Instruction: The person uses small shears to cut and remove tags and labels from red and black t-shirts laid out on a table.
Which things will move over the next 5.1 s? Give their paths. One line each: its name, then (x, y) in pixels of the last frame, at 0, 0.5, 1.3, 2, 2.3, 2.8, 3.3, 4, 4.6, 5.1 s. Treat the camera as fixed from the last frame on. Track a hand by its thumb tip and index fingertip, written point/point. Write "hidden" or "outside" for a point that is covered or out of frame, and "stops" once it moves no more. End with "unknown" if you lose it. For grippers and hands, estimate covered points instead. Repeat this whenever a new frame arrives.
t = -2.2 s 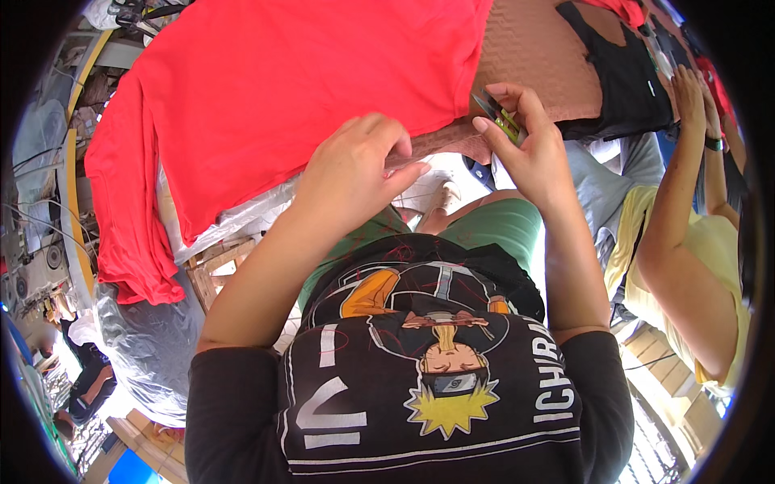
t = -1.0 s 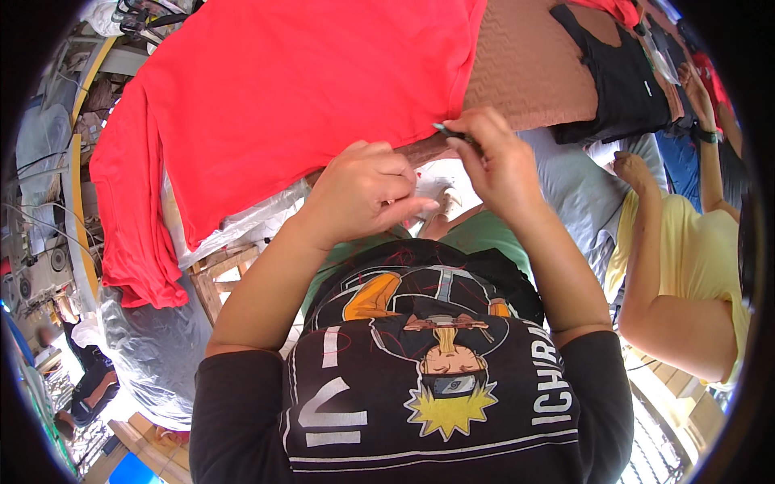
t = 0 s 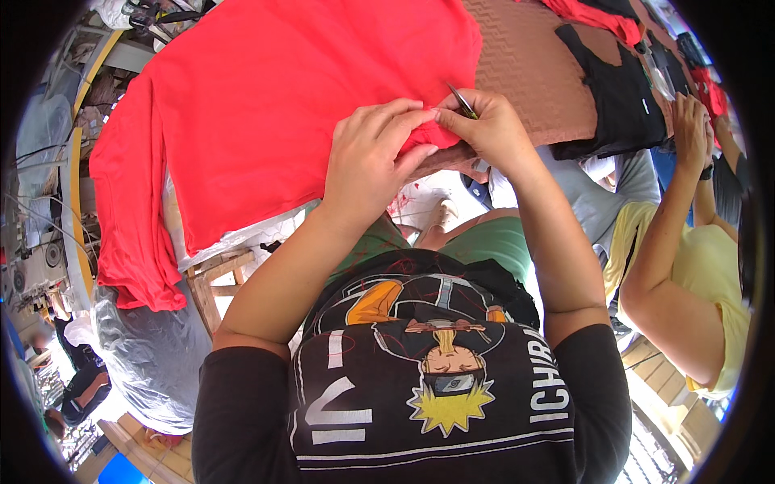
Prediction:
small thread shears: (464, 103) (491, 109) (472, 102) (491, 137) (484, 134) (488, 132) (464, 130) (488, 137) (497, 139) (559, 157)
left hand: (430, 149)/(428, 115) (414, 117)/(410, 111) (435, 133)/(434, 118) (432, 129)/(436, 127) (435, 131)/(436, 128) (435, 123)/(434, 120) (438, 126)/(436, 115) (436, 133)/(437, 129) (440, 168)/(439, 179) (410, 184)/(393, 153)
right hand: (432, 113)/(437, 117) (449, 109)/(451, 105) (442, 116)/(440, 120) (480, 149)/(478, 129) (473, 148)/(468, 129) (469, 150)/(469, 122) (450, 140)/(447, 122) (480, 147)/(486, 128) (502, 149)/(499, 130) (554, 168)/(551, 147)

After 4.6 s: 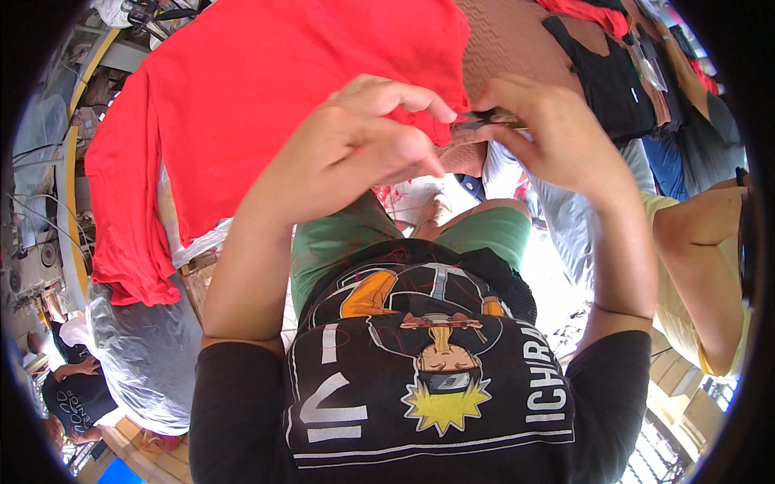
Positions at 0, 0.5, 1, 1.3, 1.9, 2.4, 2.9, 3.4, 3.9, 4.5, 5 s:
red t-shirt with logo: (297, 79) (297, 79) (297, 79) (297, 79) (276, 68) (293, 89) stops
small thread shears: (487, 119) (549, 138) (527, 133) (528, 141) (479, 52) (457, 127) (441, 126) (441, 138) (427, 131) (453, 130) (453, 121)
left hand: (430, 138)/(430, 155) (402, 168)/(385, 138) (395, 166)/(381, 155) (366, 211)/(404, 192) (331, 42)/(319, 28) (389, 163)/(386, 136) (405, 150)/(402, 116) (388, 130)/(384, 123) (390, 128)/(387, 124) (404, 153)/(398, 114) (398, 143)/(401, 129)
right hand: (491, 129)/(488, 110) (544, 149)/(541, 128) (518, 143)/(516, 125) (516, 155)/(508, 133) (430, 59)/(443, 55) (434, 130)/(432, 103) (433, 135)/(426, 112) (432, 146)/(426, 124) (425, 140)/(428, 122) (426, 141)/(426, 119) (446, 138)/(440, 110)

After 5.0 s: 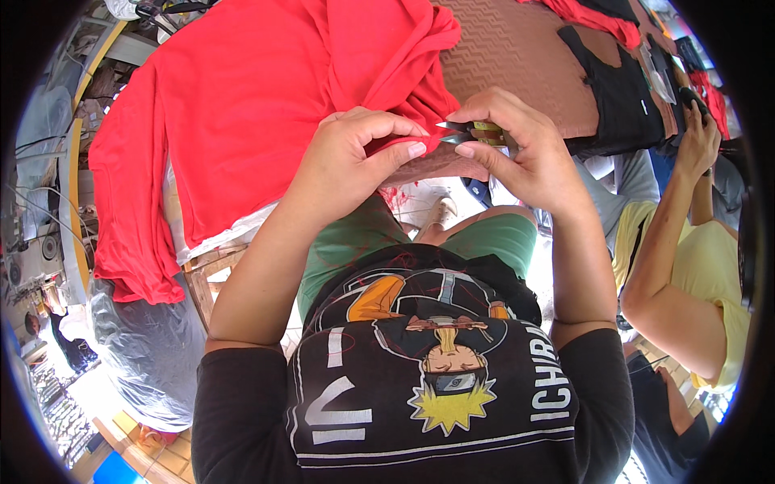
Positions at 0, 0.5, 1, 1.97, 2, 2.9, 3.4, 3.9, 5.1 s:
red t-shirt with logo: (306, 87) (306, 89) (305, 91) (295, 37) (291, 39) (285, 53) (228, 54) outside (358, 67)
small thread shears: (472, 132) (465, 140) (459, 142) (583, 103) (563, 100) (540, 52) outside hidden (521, 91)
left hand: (417, 151)/(419, 137) (417, 155)/(418, 140) (417, 162)/(417, 145) (424, 37)/(427, 9) (436, 32)/(435, 10) outside outside outside (360, 130)/(360, 108)
right hand: (464, 149)/(460, 120) (456, 150)/(453, 131) (452, 159)/(448, 138) (539, 95)/(544, 84) (522, 92)/(526, 86) (502, 31)/(485, 42) outside unknown

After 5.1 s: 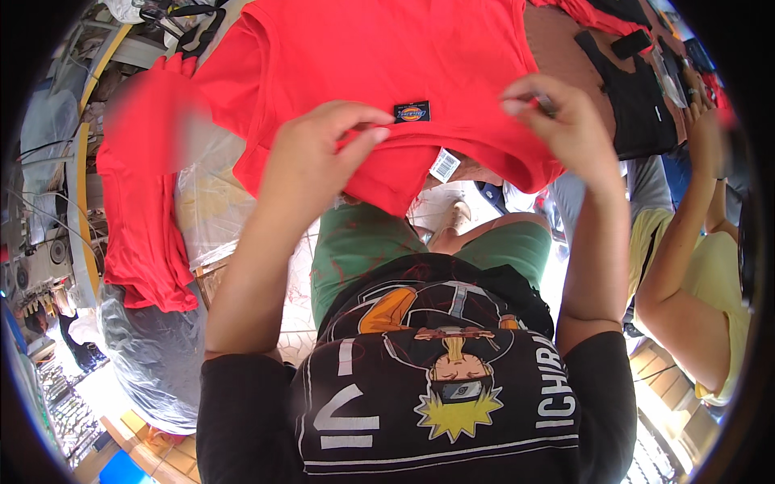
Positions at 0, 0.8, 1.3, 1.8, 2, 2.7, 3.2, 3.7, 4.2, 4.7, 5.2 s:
red t-shirt with logo: (381, 79) (388, 72) (392, 72) (388, 70) (383, 60) (371, 80) (369, 80) (324, 115) (352, 93) (382, 82) (388, 80)
small thread shears: (545, 104) (495, 103) (465, 104) (460, 114) (460, 114) (426, 101) (423, 114) (443, 93) (503, 100) (577, 92) (502, 108)
left hand: (382, 143)/(381, 120) (395, 114)/(407, 89) (426, 115)/(429, 103) (415, 94)/(415, 92) (419, 102)/(420, 114) (382, 130)/(385, 115) (377, 107)/(374, 105) (107, 200)/(244, 191) (250, 156)/(240, 147) (294, 123)/(288, 110) (353, 99)/(351, 77)
right hand: (510, 110)/(510, 97) (472, 107)/(481, 101) (455, 109)/(453, 94) (452, 118)/(448, 106) (450, 118)/(447, 104) (412, 108)/(409, 94) (415, 122)/(409, 105) (440, 105)/(434, 83) (480, 94)/(489, 78) (567, 87)/(564, 66) (490, 111)/(481, 95)

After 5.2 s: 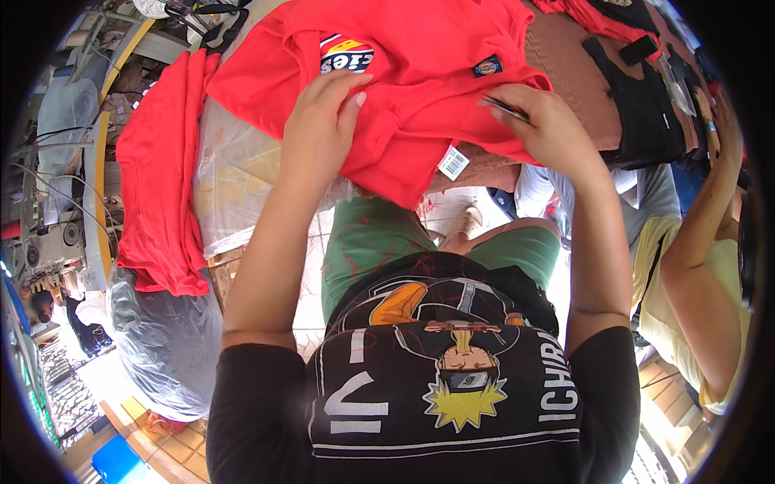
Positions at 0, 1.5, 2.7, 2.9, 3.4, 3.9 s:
red t-shirt with logo: (400, 82) (385, 85) stops
small thread shears: (506, 109) (430, 135) (412, 130) (410, 143) (410, 133) (416, 136)
left hand: (367, 99)/(365, 78) (361, 125)/(360, 123) (366, 131)/(363, 124) (365, 129)/(362, 124) (367, 128)/(363, 123) (338, 182)/(337, 172)
right hand: (495, 112)/(487, 97) (416, 142)/(420, 132) (389, 142)/(393, 128) (389, 154)/(389, 138) (391, 143)/(394, 136) (392, 147)/(397, 135)

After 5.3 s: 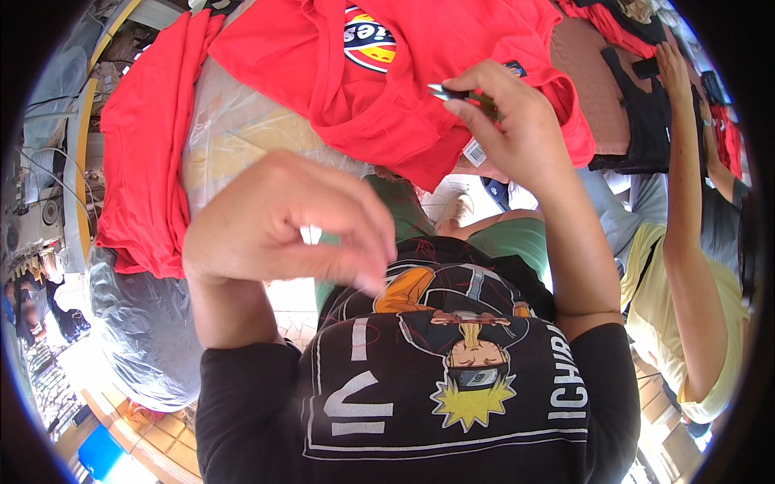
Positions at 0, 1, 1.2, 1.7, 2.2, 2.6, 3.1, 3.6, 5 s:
small thread shears: (466, 98) (447, 117) (439, 117) (503, 85) (503, 91) (513, 94) (475, 114) (471, 113) (457, 128)
left hand: (365, 246)/(381, 227) (406, 106)/(403, 101) (405, 105)/(405, 98) (348, 167)/(345, 153) (350, 197)/(344, 184) (388, 210)/(390, 191) (424, 143)/(414, 120) (403, 116)/(403, 118) (428, 145)/(426, 136)
right hand: (452, 108)/(459, 90) (439, 121)/(438, 111) (429, 124)/(428, 111) (482, 90)/(481, 71) (489, 98)/(489, 81) (490, 98)/(489, 83) (461, 122)/(449, 109) (459, 124)/(452, 111) (445, 136)/(445, 125)

